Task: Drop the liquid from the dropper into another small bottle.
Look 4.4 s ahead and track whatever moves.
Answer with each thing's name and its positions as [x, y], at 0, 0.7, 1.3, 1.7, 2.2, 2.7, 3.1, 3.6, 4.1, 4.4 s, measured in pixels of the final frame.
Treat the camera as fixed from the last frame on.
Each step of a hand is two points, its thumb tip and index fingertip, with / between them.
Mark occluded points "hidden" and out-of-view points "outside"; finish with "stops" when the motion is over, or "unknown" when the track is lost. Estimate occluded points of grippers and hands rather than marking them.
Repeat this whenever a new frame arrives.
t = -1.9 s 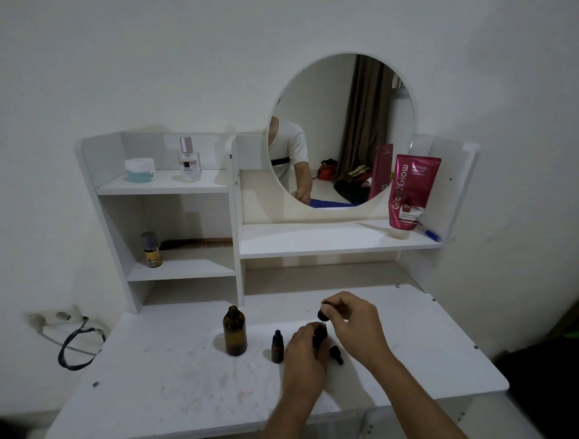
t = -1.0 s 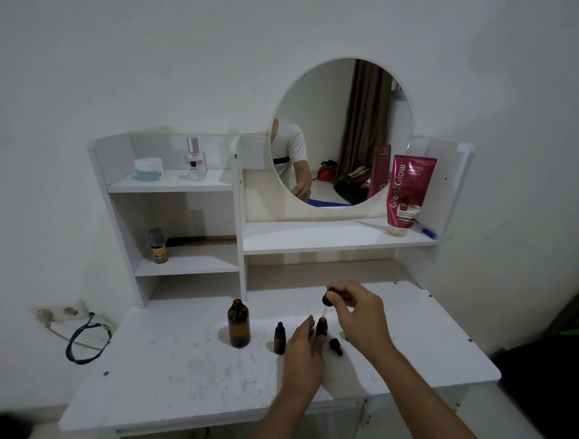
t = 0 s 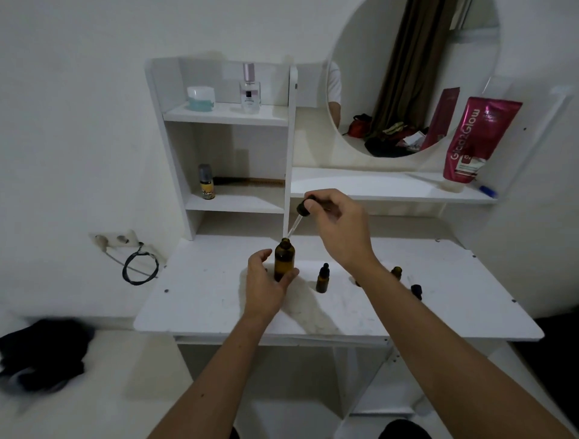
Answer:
large glass dropper with black cap: [304, 209] [286, 240] [285, 235] [317, 203] [392, 233] [385, 245] [373, 256] [374, 256] [379, 246] [375, 231]
left hand: [296, 270]/[271, 252] [290, 268]/[276, 255] [290, 268]/[276, 255] [290, 268]/[261, 251] [366, 287]/[355, 265] [366, 278]/[365, 266] [365, 276]/[368, 272] [365, 275]/[369, 271] [363, 279]/[354, 262] [348, 296]/[347, 279]
right hand: [313, 204]/[309, 198] [289, 230]/[289, 233] [286, 227]/[286, 225] [326, 197]/[323, 189] [401, 228]/[398, 220] [392, 241]/[390, 236] [378, 249]/[374, 249] [379, 251]/[376, 253] [385, 240]/[381, 235] [383, 227]/[381, 219]

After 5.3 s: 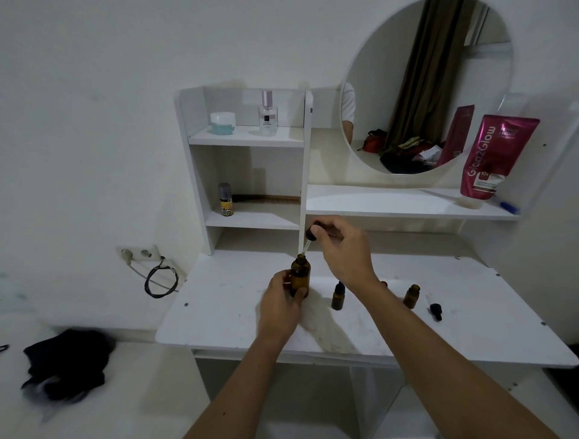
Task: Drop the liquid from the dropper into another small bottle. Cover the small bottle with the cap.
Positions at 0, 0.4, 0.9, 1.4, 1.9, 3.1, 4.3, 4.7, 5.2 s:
large glass dropper with black cap: [312, 234] [303, 254] stops
small black dropper cap: [394, 309] [394, 309] [394, 309] [394, 309] [394, 310] [395, 278] [386, 283] stops
left hand: [302, 288]/[289, 273] [301, 288]/[291, 274] [294, 291]/[280, 273] [357, 325]/[347, 303] [384, 309]/[370, 285] [382, 298]/[383, 287] [378, 298]/[383, 289] stops
right hand: [318, 228]/[315, 221] [305, 249]/[303, 242] [332, 251]/[332, 242] [406, 309]/[407, 303] [396, 316]/[400, 315] [403, 281]/[397, 269] [381, 279]/[385, 270] [386, 281]/[387, 267] [387, 283]/[385, 279]

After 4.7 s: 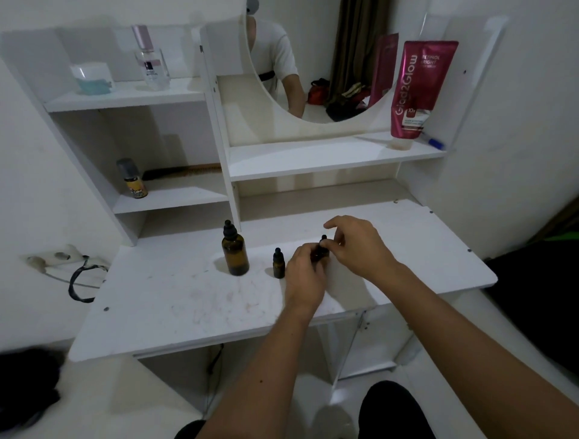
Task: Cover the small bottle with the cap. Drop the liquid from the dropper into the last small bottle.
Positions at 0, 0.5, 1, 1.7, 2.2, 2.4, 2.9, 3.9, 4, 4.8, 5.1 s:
large glass dropper with black cap: [230, 230] [230, 230] [230, 230] [230, 230] [231, 229] [232, 231] [232, 230] [372, 207] [388, 213] [383, 211] [378, 211]
left hand: [319, 259]/[322, 249] [319, 259]/[322, 247] [320, 259]/[321, 250] [285, 286]/[277, 276] [239, 264]/[225, 251] [234, 265]/[227, 253] [238, 264]/[228, 253] [337, 281]/[334, 273] [357, 278]/[352, 265] [360, 255]/[347, 241] [357, 252]/[351, 244]
right hand: [325, 239]/[325, 225] [326, 241]/[324, 237] [329, 243]/[323, 240] [284, 230]/[282, 219] [229, 225]/[226, 218] [231, 222]/[231, 223] [230, 220]/[230, 221] [383, 200]/[378, 194] [398, 205]/[393, 199] [395, 203]/[390, 198] [390, 204]/[386, 198]

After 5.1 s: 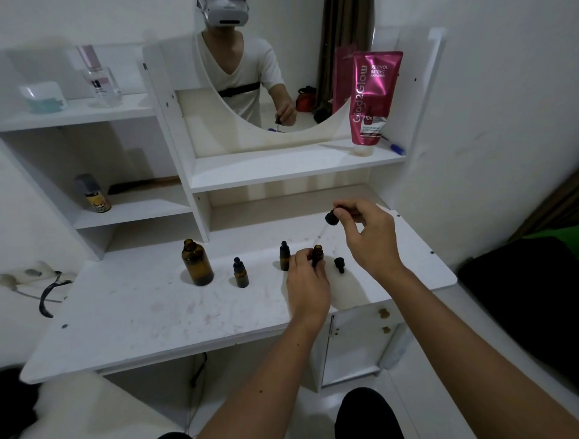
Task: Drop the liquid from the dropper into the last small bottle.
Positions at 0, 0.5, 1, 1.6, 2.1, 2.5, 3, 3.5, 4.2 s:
large glass dropper with black cap: [332, 218] [333, 221] [322, 234] [320, 236] [322, 215] [247, 222] [187, 208] [181, 209] [186, 243]
left hand: [319, 258]/[314, 251] [318, 258]/[315, 251] [317, 258]/[315, 252] [316, 258]/[315, 253] [319, 274]/[301, 254] [204, 292]/[196, 286] [203, 273]/[188, 261] stops
right hand: [342, 211]/[339, 205] [342, 212]/[339, 207] [327, 225]/[323, 229] [323, 227]/[321, 231] [327, 206]/[326, 201] [255, 212]/[252, 206] [196, 198]/[194, 191] [187, 198]/[185, 193] [187, 233]/[191, 238]

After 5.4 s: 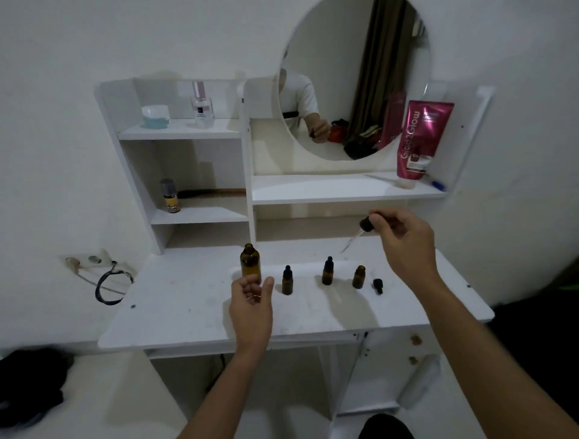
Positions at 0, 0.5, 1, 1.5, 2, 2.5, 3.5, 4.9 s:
large glass dropper with black cap: [366, 224] [391, 243] [379, 250] [370, 258] [367, 255] [329, 232] [261, 218] [257, 227]
left hand: [269, 279]/[258, 277] [365, 289]/[350, 272] [366, 281]/[358, 273] [362, 280]/[358, 273] [361, 279]/[357, 273] [322, 299]/[315, 285] [262, 274]/[252, 259] [258, 272]/[247, 258]
right hand: [374, 217]/[371, 212] [399, 236]/[396, 232] [385, 243]/[381, 241] [373, 251]/[370, 251] [368, 246]/[367, 249] [335, 226]/[332, 222] [267, 210]/[264, 207] [263, 221]/[260, 217]

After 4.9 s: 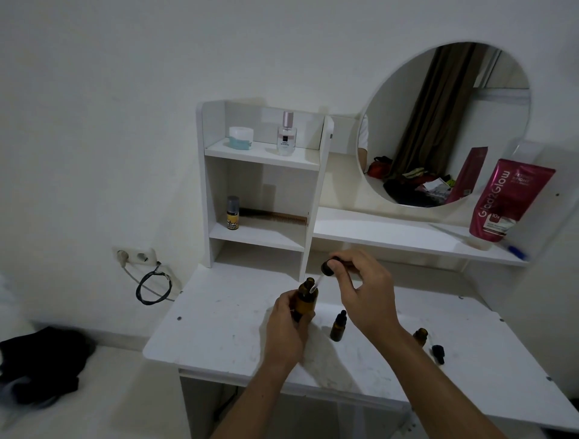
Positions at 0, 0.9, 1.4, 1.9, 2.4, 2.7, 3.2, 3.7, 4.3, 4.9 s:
large glass dropper with black cap: [328, 268] [314, 277] [313, 283] [342, 251] [473, 294] [473, 312] [452, 323] [445, 324] [456, 316] [396, 280]
left hand: [309, 310]/[299, 293] [311, 312]/[301, 294] [310, 313]/[301, 295] [315, 316]/[289, 293] [403, 350]/[395, 331] [435, 353]/[420, 324] [425, 347]/[426, 337] [424, 345]/[426, 337] [426, 346]/[421, 333] [368, 359]/[364, 350]
right hand: [336, 262]/[333, 257] [314, 269]/[314, 268] [315, 273]/[315, 276] [352, 244]/[349, 240] [484, 290]/[482, 282] [483, 307]/[481, 300] [458, 315]/[457, 317] [450, 317]/[449, 319] [464, 310]/[460, 306] [406, 276]/[404, 269]

